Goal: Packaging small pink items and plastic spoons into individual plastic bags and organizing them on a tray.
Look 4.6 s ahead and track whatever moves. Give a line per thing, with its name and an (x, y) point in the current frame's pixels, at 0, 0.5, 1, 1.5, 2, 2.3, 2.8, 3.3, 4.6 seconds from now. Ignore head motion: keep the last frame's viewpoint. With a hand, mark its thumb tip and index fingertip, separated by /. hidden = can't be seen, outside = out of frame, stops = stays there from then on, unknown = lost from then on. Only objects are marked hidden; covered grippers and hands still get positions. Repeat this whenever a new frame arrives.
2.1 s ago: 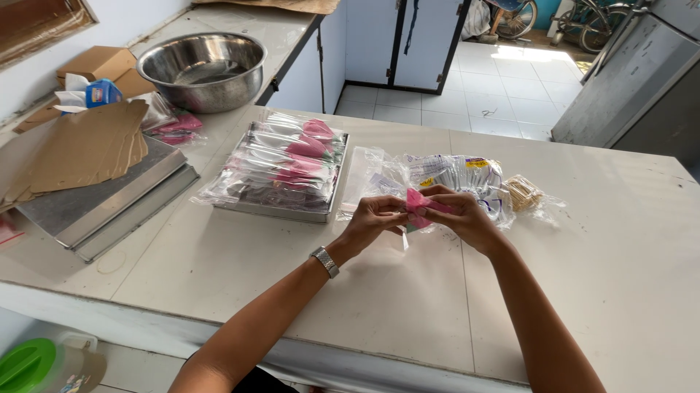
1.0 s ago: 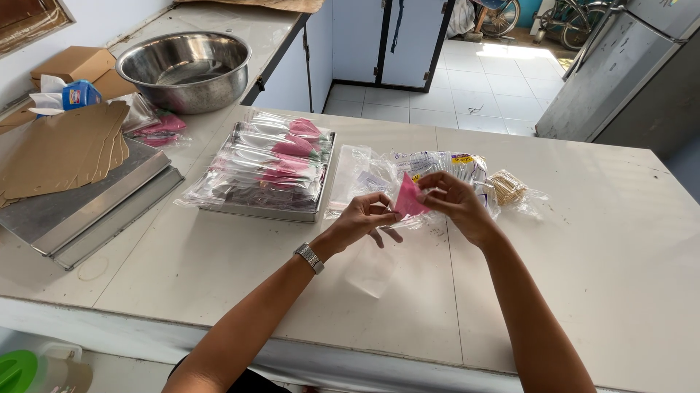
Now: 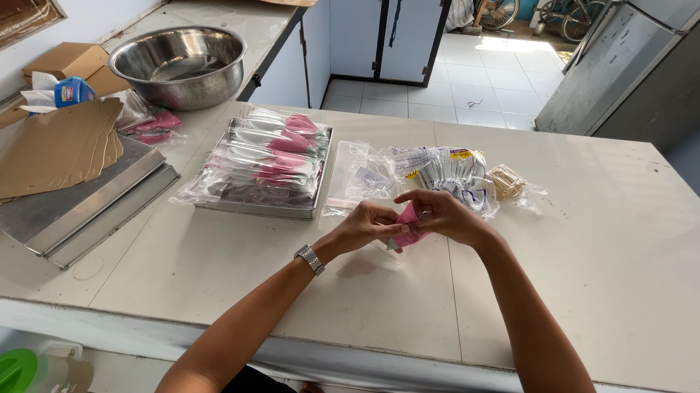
pink folded napkin: (408, 227) (407, 229) (380, 193) (384, 195) (384, 196) (385, 197) (386, 198) (389, 200) (373, 179)
small clear plastic bag: (394, 247) (393, 248) (371, 229) (375, 230) (373, 232) (374, 233) (372, 234) (375, 236) (366, 229)
left hand: (405, 226)/(406, 224) (408, 233)/(409, 224) (386, 196)/(381, 193) (388, 197)/(384, 195) (388, 200)/(384, 197) (389, 200)/(385, 198) (389, 200)/(386, 197) (391, 204)/(389, 199) (376, 182)/(375, 182)
right hand: (409, 232)/(398, 204) (412, 231)/(398, 207) (411, 218)/(413, 211) (435, 194)/(432, 197) (426, 203)/(436, 206) (430, 203)/(436, 207) (427, 199)/(435, 197) (432, 171)/(434, 170) (420, 193)/(411, 180)

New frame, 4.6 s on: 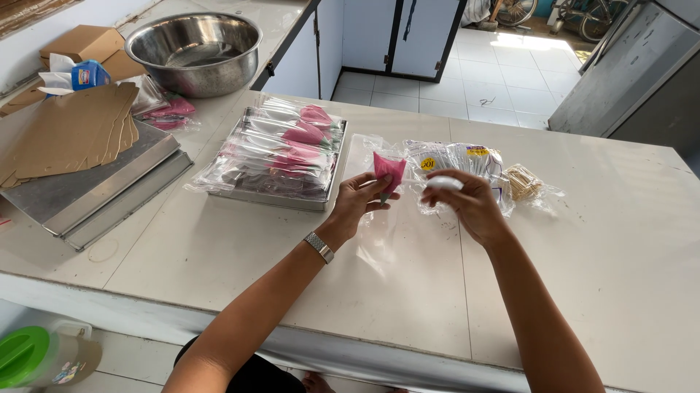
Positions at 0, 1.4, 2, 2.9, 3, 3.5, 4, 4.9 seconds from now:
pink folded napkin: (388, 174) (420, 214) (423, 212) (425, 213) (424, 211) (427, 210) (427, 213) (424, 206)
small clear plastic bag: (380, 224) (401, 235) (400, 236) (404, 234) (404, 234) (405, 233) (406, 236) (400, 233)
white plastic spoon: (441, 183) (462, 174) (468, 173) stops
left hand: (391, 176)/(389, 177) (418, 214)/(418, 209) (420, 211)/(421, 208) (419, 219)/(419, 210) (420, 221)/(420, 212) (420, 220)/(421, 215) (420, 222)/(419, 218) (418, 216)/(420, 208)
right hand: (436, 189)/(427, 176) (472, 162)/(466, 157) (478, 159)/(471, 152) (479, 159)/(471, 153) (483, 157)/(474, 151) (480, 159)/(471, 155) (490, 156)/(480, 151) (488, 156)/(477, 152)

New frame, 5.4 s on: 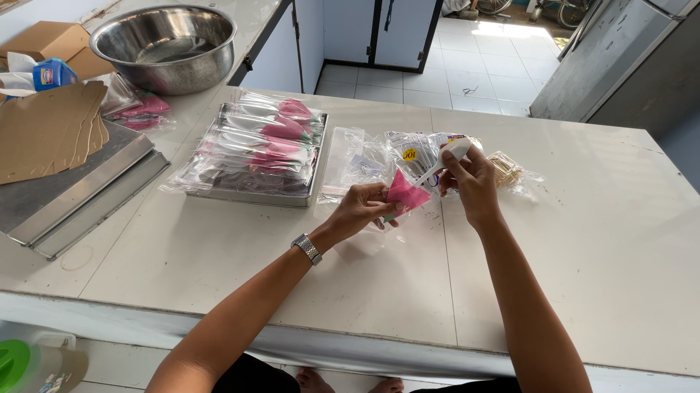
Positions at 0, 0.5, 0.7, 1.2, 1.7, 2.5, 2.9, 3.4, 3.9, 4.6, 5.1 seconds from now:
pink folded napkin: (406, 195) (404, 197) (402, 197) (403, 199) (405, 199) (398, 202) (394, 212) (400, 220) (388, 231) (381, 234) (382, 240)
small clear plastic bag: (383, 224) (382, 224) (381, 224) (382, 225) (386, 225) (383, 225) (391, 223) (398, 224) (390, 220) (383, 223) (387, 230)
white plastic spoon: (443, 163) (427, 174) (434, 166) (455, 164) (447, 166) (417, 176) (415, 182) (412, 188) (401, 195) (395, 204) (401, 208)
left hand: (400, 207)/(400, 202) (401, 206)/(399, 201) (400, 206)/(398, 201) (401, 207)/(399, 202) (401, 210)/(401, 206) (400, 209)/(400, 203) (395, 203)/(395, 200) (397, 221)/(398, 208) (399, 209)/(398, 196) (399, 202)/(397, 188) (404, 208)/(403, 196)
right hand: (447, 153)/(443, 148) (433, 162)/(426, 157) (447, 154)/(437, 150) (478, 141)/(468, 140) (461, 147)/(452, 144) (432, 161)/(430, 156) (431, 167)/(426, 161) (425, 170)/(425, 166) (414, 174)/(415, 171) (452, 151)/(442, 155) (537, 185)/(535, 184)

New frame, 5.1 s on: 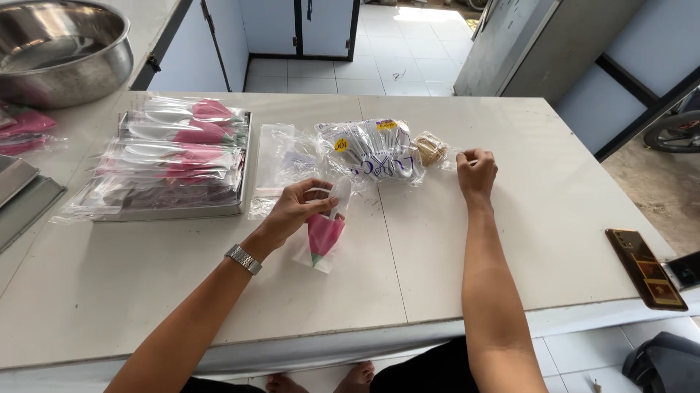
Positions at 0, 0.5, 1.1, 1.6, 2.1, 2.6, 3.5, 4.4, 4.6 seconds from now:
pink folded napkin: (324, 235) (323, 235) (325, 235) (326, 233) (321, 235) (320, 237) (336, 213) (339, 198) (345, 204)
small clear plastic bag: (327, 224) (327, 224) (329, 225) (324, 221) (325, 219) (326, 220) (331, 189) (333, 178) (338, 180)
white plastic spoon: (338, 200) (338, 200) (341, 202) (332, 199) (340, 202) (342, 206) (330, 179) (331, 173) (336, 168)
wooden toothpick: hidden hidden (446, 161) (487, 132) (346, 174) (340, 192) hidden hidden hidden
left hand: (340, 199)/(338, 187) (340, 200)/(340, 187) (341, 201)/(341, 188) (335, 206)/(333, 191) (340, 214)/(341, 189) (339, 211)/(342, 188) (332, 188)/(330, 168) (327, 185)/(326, 177) (329, 188)/(324, 171)
right hand: (463, 157)/(461, 158) (446, 163)/(448, 158) (443, 165)/(450, 160) (505, 133)/(502, 135) (356, 170)/(356, 163) (349, 185)/(343, 192) (348, 175)/(345, 169) (345, 172)/(346, 170) (351, 170)/(354, 172)

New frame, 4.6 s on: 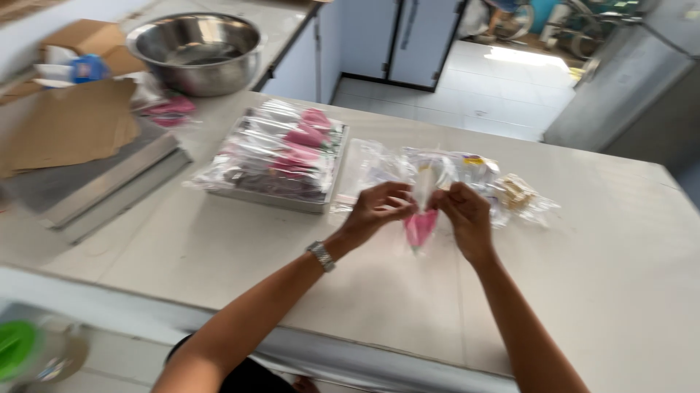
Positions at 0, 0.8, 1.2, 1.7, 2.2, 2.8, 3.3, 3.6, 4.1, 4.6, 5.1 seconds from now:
pink folded napkin: (420, 227) (266, 102) (308, 141) stops
small clear plastic bag: (423, 203) (235, 91) (284, 134) stops
white plastic spoon: (424, 191) (221, 87) (242, 104) (262, 119) (278, 131) stops
crumpled clear plastic wrapper: (380, 168) (380, 168) (380, 168) (380, 168) (380, 168) (380, 168) (380, 168) (380, 168) (380, 168) (423, 161) (438, 93)
left hand: (415, 208)/(412, 191) (238, 83)/(213, 81) (289, 136)/(235, 71) (302, 149)/(291, 138) (379, 223)/(384, 217) (382, 215)/(384, 212) (358, 207)/(360, 201) (358, 203)/(358, 202) (365, 207)/(366, 198) (370, 208)/(371, 201) (358, 206)/(360, 206)
right hand: (438, 196)/(441, 199) (444, 192)/(441, 187) (429, 198)/(424, 191) (423, 202)/(418, 196) (415, 206)/(413, 203) (426, 216)/(421, 210) (444, 211)/(444, 196) (442, 211)/(443, 197) (394, 202)/(392, 164) (438, 167)/(434, 162) (434, 130)/(429, 112)

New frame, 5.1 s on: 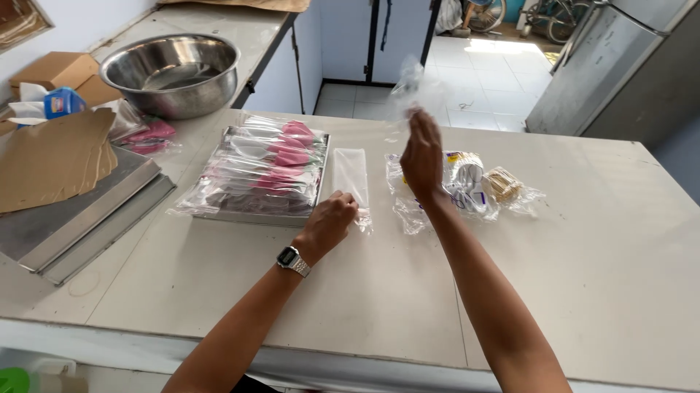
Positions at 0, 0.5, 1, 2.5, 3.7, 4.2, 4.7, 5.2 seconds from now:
pink folded napkin: (289, 156) (289, 156) (289, 156) (281, 161) (294, 156) (426, 213) (425, 277) (427, 277)
small clear plastic bag: (262, 152) (262, 152) (262, 152) (251, 156) (273, 134) (398, 202) (394, 281) (398, 279)
white plastic spoon: (256, 150) (256, 150) (256, 150) (247, 154) (271, 131) (397, 199) (393, 278) (396, 276)
crumpled clear plastic wrapper: (415, 96) (380, 147) stops
left hand: (347, 217)/(350, 216) (346, 212)/(349, 212) (356, 210)/(357, 207) (369, 224)/(362, 228) (368, 223)/(360, 227) (358, 200)/(338, 222) (286, 177)/(292, 148) (281, 178)/(282, 152)
right hand: (415, 133)/(409, 116) (363, 197)/(364, 201) (357, 227)/(362, 219) (260, 190)/(262, 171) (290, 146)/(286, 152) (426, 212)/(409, 215) (425, 305)/(418, 294) (436, 298)/(433, 298)

